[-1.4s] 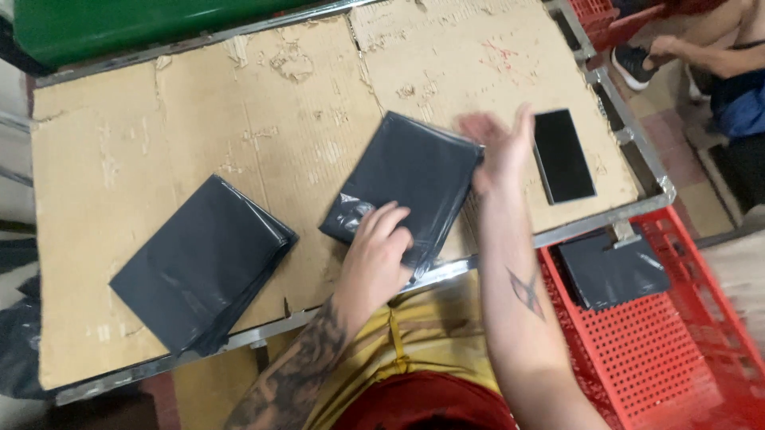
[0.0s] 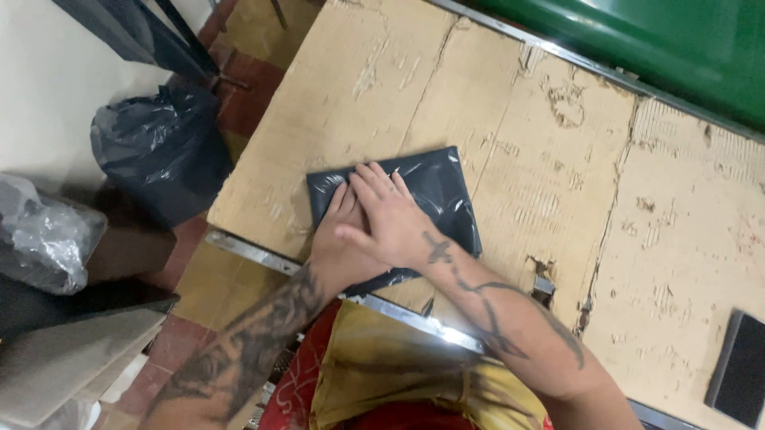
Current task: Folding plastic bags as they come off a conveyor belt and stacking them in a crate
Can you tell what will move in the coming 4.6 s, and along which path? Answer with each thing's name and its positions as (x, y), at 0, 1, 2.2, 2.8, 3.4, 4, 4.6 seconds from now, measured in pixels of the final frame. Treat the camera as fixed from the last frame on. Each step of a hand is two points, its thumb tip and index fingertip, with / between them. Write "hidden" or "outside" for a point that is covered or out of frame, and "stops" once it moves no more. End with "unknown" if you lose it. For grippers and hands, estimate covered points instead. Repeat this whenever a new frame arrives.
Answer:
folded black plastic bag: (400, 215) (383, 220) outside hidden hidden hidden hidden
folded black plastic bag: (394, 225) (384, 227) outside hidden hidden hidden hidden
left hand: (398, 246)/(382, 185) (372, 212)/(339, 172) (604, 278)/(618, 273) (476, 203)/(469, 186) (496, 161)/(490, 132) (510, 141)/(490, 83) (485, 158)/(477, 129)
right hand: (336, 226)/(354, 172) (388, 211)/(422, 153) outside outside (608, 202)/(628, 189) (687, 229)/(704, 183) (602, 207)/(628, 193)

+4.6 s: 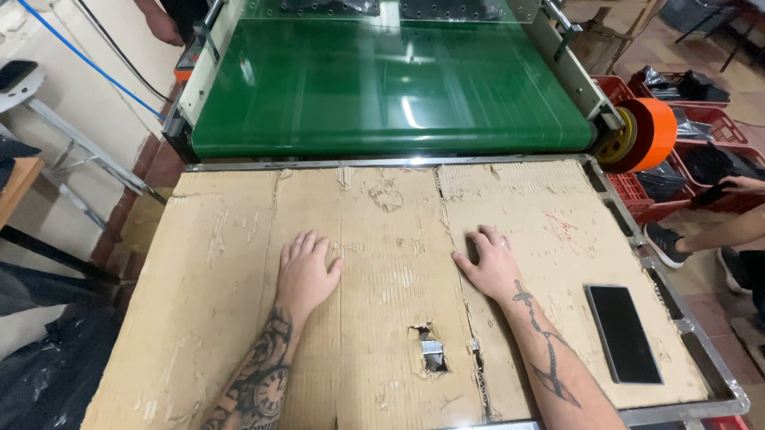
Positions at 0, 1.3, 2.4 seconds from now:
left hand: (342, 261)/(328, 241) (351, 277)/(335, 246) (228, 250)/(246, 201)
right hand: (454, 255)/(468, 236) (469, 252)/(483, 229) (539, 245)/(520, 205)

